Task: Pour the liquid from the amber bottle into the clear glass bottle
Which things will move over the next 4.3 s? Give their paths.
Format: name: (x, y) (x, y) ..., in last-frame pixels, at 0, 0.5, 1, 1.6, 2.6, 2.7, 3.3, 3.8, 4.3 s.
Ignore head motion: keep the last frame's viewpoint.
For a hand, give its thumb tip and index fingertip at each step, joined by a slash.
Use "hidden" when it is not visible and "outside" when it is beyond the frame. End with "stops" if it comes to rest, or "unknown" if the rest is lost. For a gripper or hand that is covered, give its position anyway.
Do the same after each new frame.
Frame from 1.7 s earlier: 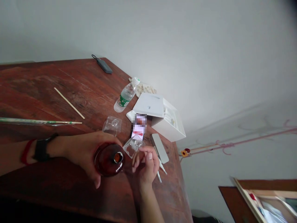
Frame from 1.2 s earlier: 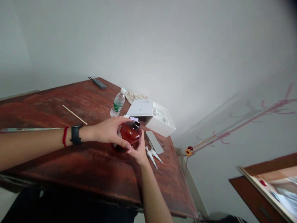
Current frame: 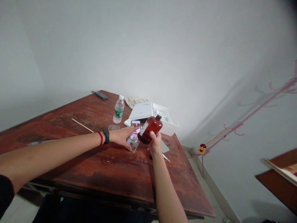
amber bottle: (149, 130) (149, 131) (146, 131) (147, 131) (148, 133) (148, 133) (143, 134) (141, 134) (145, 141)
square clear glass bottle: (133, 144) (129, 143) (124, 132) (125, 142) stops
left hand: (133, 151)/(142, 128) (129, 150)/(136, 128) (127, 137)/(129, 116) (126, 149)/(129, 132) (123, 140)/(127, 127) (120, 137)/(125, 130) (116, 138)/(118, 142) (115, 140)/(109, 147) (116, 140)/(110, 148)
right hand: (150, 131)/(150, 127) (148, 132)/(149, 127) (145, 132)/(146, 126) (145, 131)/(146, 127) (146, 134)/(148, 128) (145, 134)/(148, 128) (141, 135)/(143, 128) (140, 138)/(143, 128) (142, 144)/(147, 132)

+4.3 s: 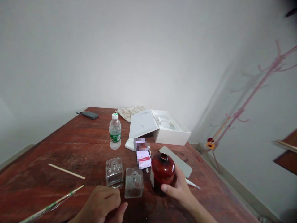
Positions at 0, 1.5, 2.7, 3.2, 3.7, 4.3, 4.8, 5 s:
amber bottle: (162, 175) (159, 171) (157, 173) (154, 175) stops
square clear glass bottle: (134, 182) (134, 182) (128, 188) (126, 187) (122, 190) (125, 191) stops
left hand: (121, 198)/(114, 219) (126, 200)/(132, 170) (128, 200)/(132, 177) (127, 194)/(130, 173) (127, 197)/(129, 170) (129, 200)/(133, 175) (129, 204)/(134, 186) (129, 205)/(134, 186)
right hand: (161, 185)/(159, 157) (151, 183)/(159, 158) (150, 187)/(156, 159) (150, 187)/(153, 160) (150, 187)/(151, 163) (151, 187)/(150, 164) (152, 186)/(149, 164) (153, 185)/(149, 165)

